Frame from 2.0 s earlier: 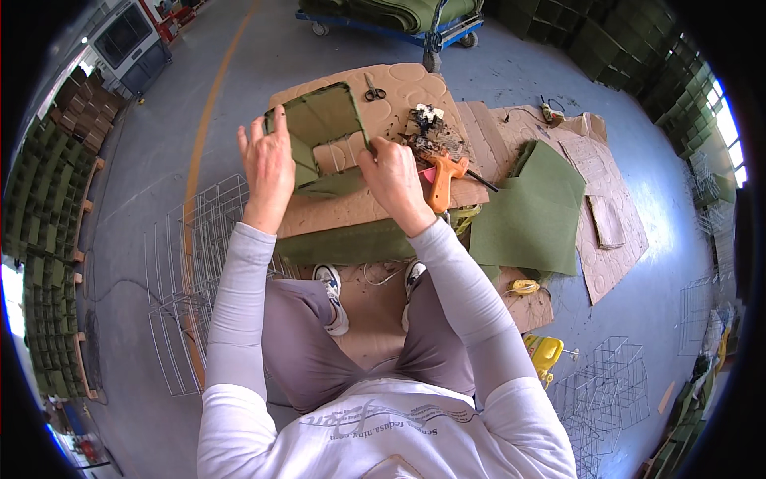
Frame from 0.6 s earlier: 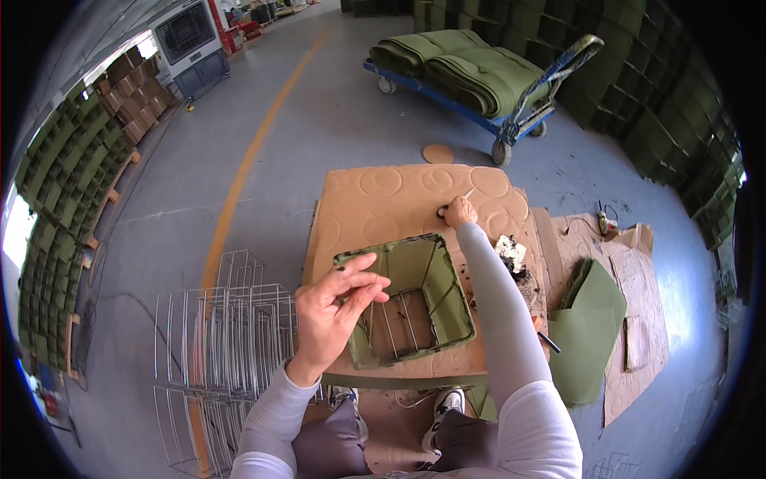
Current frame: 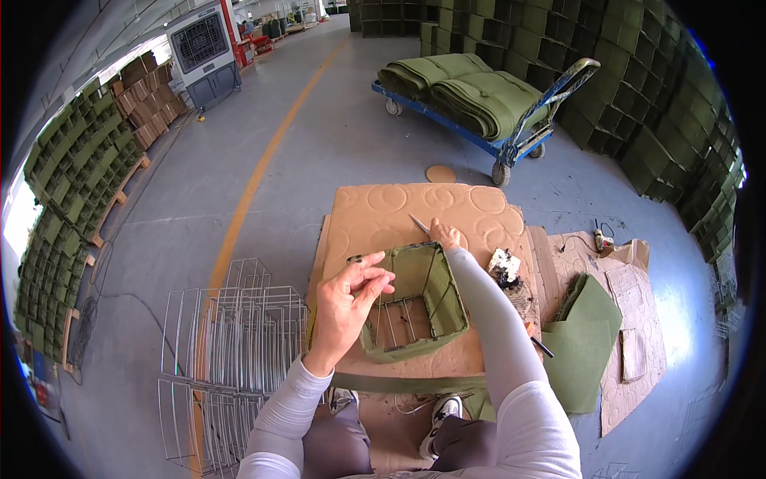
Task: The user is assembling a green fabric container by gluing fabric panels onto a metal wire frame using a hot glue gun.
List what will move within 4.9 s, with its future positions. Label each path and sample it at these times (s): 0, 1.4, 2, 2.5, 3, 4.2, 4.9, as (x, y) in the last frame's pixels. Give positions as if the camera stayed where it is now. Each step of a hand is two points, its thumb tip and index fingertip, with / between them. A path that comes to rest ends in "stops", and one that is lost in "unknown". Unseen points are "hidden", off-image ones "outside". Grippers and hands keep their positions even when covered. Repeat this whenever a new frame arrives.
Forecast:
green fabric-covered wire basket: (409, 302) (409, 302) (405, 300) (393, 305) (390, 298) (407, 327) (405, 322)
black-handled scissors: (427, 230) (520, 318) (438, 236) stops
orange hot glue gun: (530, 329) (530, 329) (530, 329) (530, 329) (509, 336) (513, 326) (535, 338)
left hand: (385, 277)/(380, 254) (355, 239)/(338, 211) (370, 267)/(351, 266) (377, 269)/(353, 269) (358, 266)/(339, 259) (400, 324)/(385, 301) (416, 325)/(402, 300)
right hand: (433, 238)/(437, 229) (518, 325)/(522, 307) (445, 229)/(444, 227) (447, 239)/(445, 228) (519, 324)/(522, 324) (501, 336)/(507, 329) (529, 355)/(536, 328)

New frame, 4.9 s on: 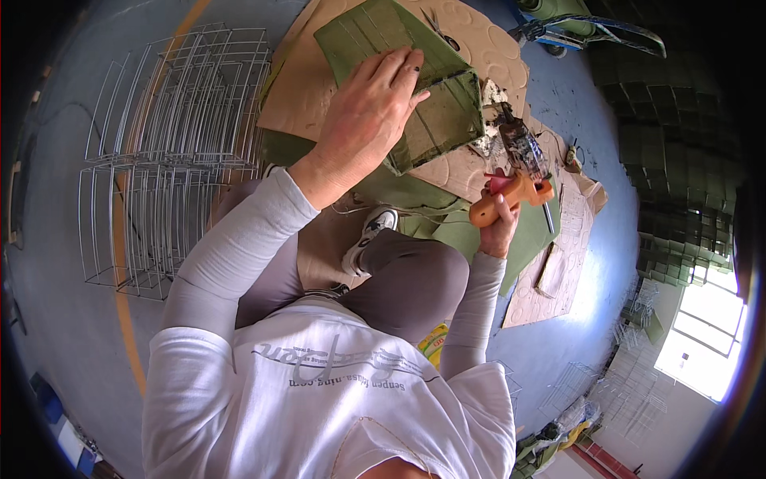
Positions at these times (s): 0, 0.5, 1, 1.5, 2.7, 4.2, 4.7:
green fabric-covered wire basket: (405, 86) (412, 86) (420, 97) (414, 98) (407, 106) (406, 103) (399, 88)
orange hot glue gun: (522, 177) (524, 216) (506, 235) (473, 221) (456, 199) (465, 195) (501, 189)
left hand: (419, 92)/(417, 57) (436, 106)/(438, 70) (455, 136)/(459, 102) (437, 133)/(445, 96) (421, 137)/(439, 97) (421, 129)/(438, 89) (411, 89)/(414, 53)
right hand: (497, 197)/(509, 176) (499, 252)/(511, 209) (491, 266)/(491, 234) (462, 245)/(462, 220) (445, 224)/(443, 206) (453, 221)/(451, 204) (496, 203)/(488, 180)

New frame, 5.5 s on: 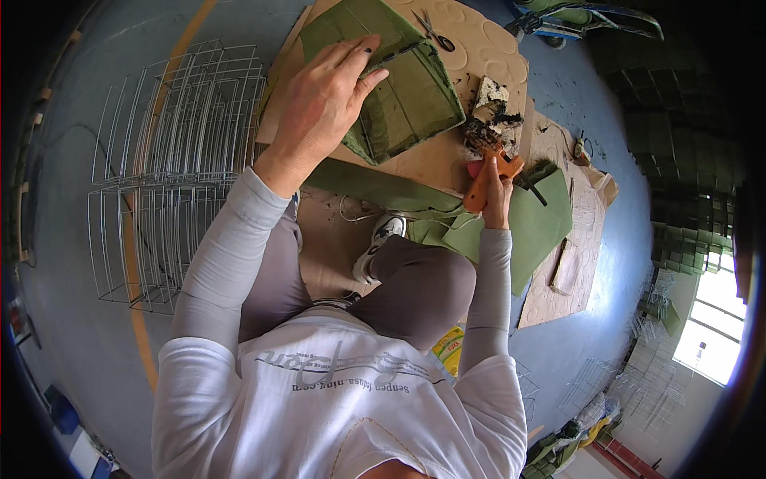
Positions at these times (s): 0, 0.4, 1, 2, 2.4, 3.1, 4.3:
green fabric-covered wire basket: (383, 78) (401, 83) (399, 84) (397, 79) (394, 80) (388, 78) (396, 80)
orange hot glue gun: (493, 160) (495, 156) (493, 146) (570, 198) (524, 188) (500, 167) (503, 176)
left hand: (382, 69)/(376, 41) (401, 60)/(400, 31) (406, 55)/(402, 30) (411, 53)/(401, 29) (415, 56)/(401, 32) (401, 42)/(384, 27) (408, 49)/(393, 40)
right hand: (492, 158)/(487, 157) (483, 168)/(497, 176) (480, 171)/(513, 149) (571, 223)/(552, 185) (525, 213)/(498, 183) (505, 187)/(472, 176) (487, 197)/(476, 183)

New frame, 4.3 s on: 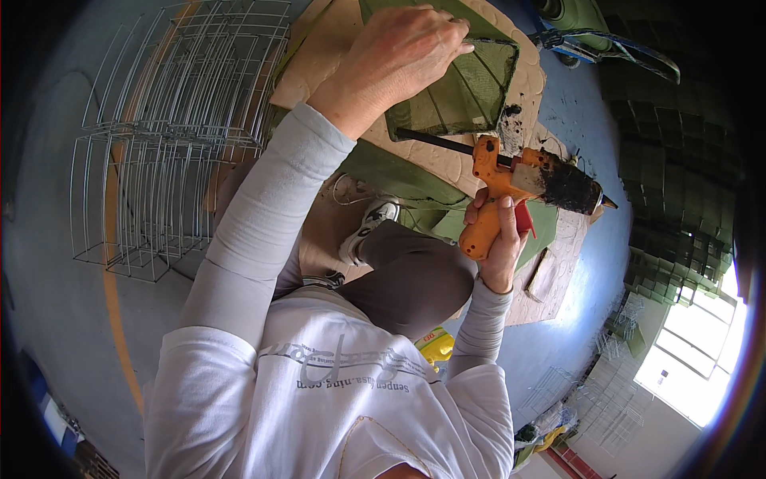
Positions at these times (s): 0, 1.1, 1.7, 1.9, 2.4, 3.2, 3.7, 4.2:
orange hot glue gun: (522, 180) (517, 195) (520, 193) (524, 208) (510, 196) (507, 197) (548, 208) (492, 168)
left hand: (467, 41)/(450, 28) (470, 48)/(455, 33) (476, 63)/(472, 38) (475, 59)/(469, 37) (476, 61)/(468, 39) (477, 68)/(466, 50) (454, 26)/(439, 8) (457, 27)/(440, 7)
right hand: (505, 197)/(494, 181) (485, 208)/(482, 196) (484, 206)/(481, 192) (497, 223)/(491, 199) (479, 212)/(478, 197) (478, 215)/(473, 200) (546, 221)/(535, 200) (497, 173)/(481, 163)

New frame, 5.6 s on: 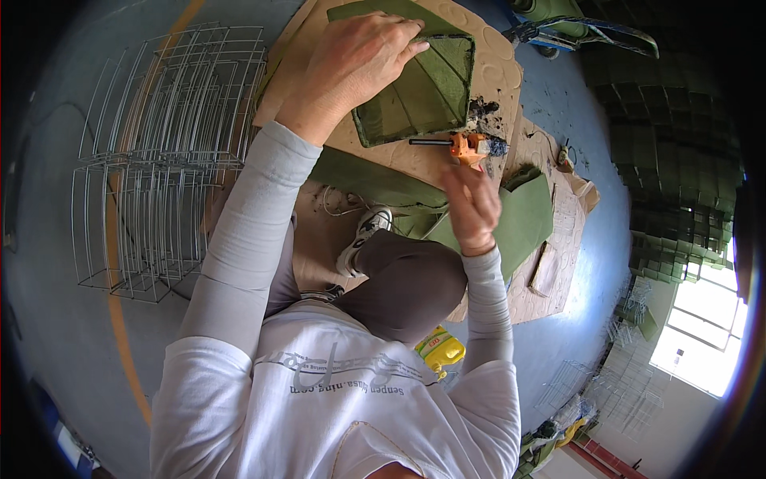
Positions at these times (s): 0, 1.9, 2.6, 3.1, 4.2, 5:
green fabric-covered wire basket: (405, 72) (403, 48) (402, 48) (402, 56) (420, 49) (418, 53)
left hand: (425, 45)/(413, 27) (378, 74)/(381, 67) (385, 74)/(398, 63) (362, 41)/(375, 17) (344, 122)/(342, 116) (328, 124)/(353, 111)
right hand: (446, 187)/(448, 168) (392, 83)/(406, 79) (417, 84)/(431, 77) (432, 84)/(440, 67) (374, 112)/(387, 72) (358, 136)/(370, 132)

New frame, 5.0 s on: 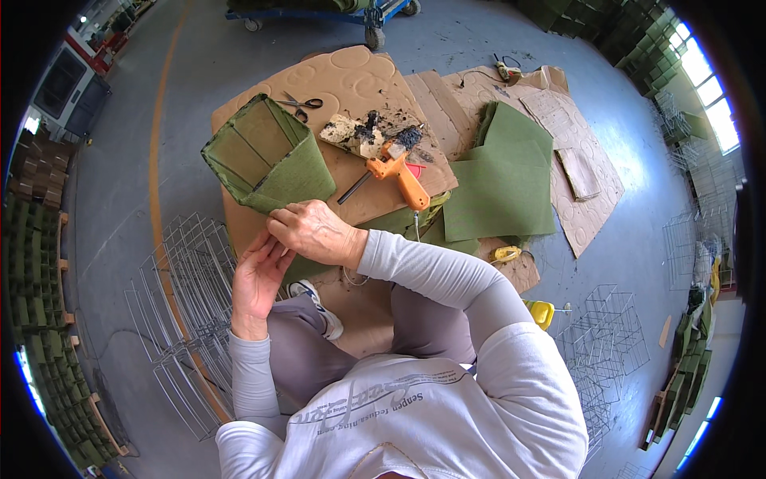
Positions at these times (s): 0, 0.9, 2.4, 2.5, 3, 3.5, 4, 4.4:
left hand: (262, 248)/(271, 226) (250, 240)/(251, 224) (252, 197)/(241, 171) (254, 196)/(245, 170) (260, 204)/(254, 177) (259, 195)/(249, 171) (248, 191)/(239, 166) (198, 205)/(195, 188)
right hand: (283, 240)/(287, 231) (283, 245)/(288, 234) (290, 233)/(291, 229) (291, 231)/(292, 227) (293, 185)/(286, 179) (281, 187)/(263, 166) (275, 194)/(258, 173) (249, 213)/(259, 197)

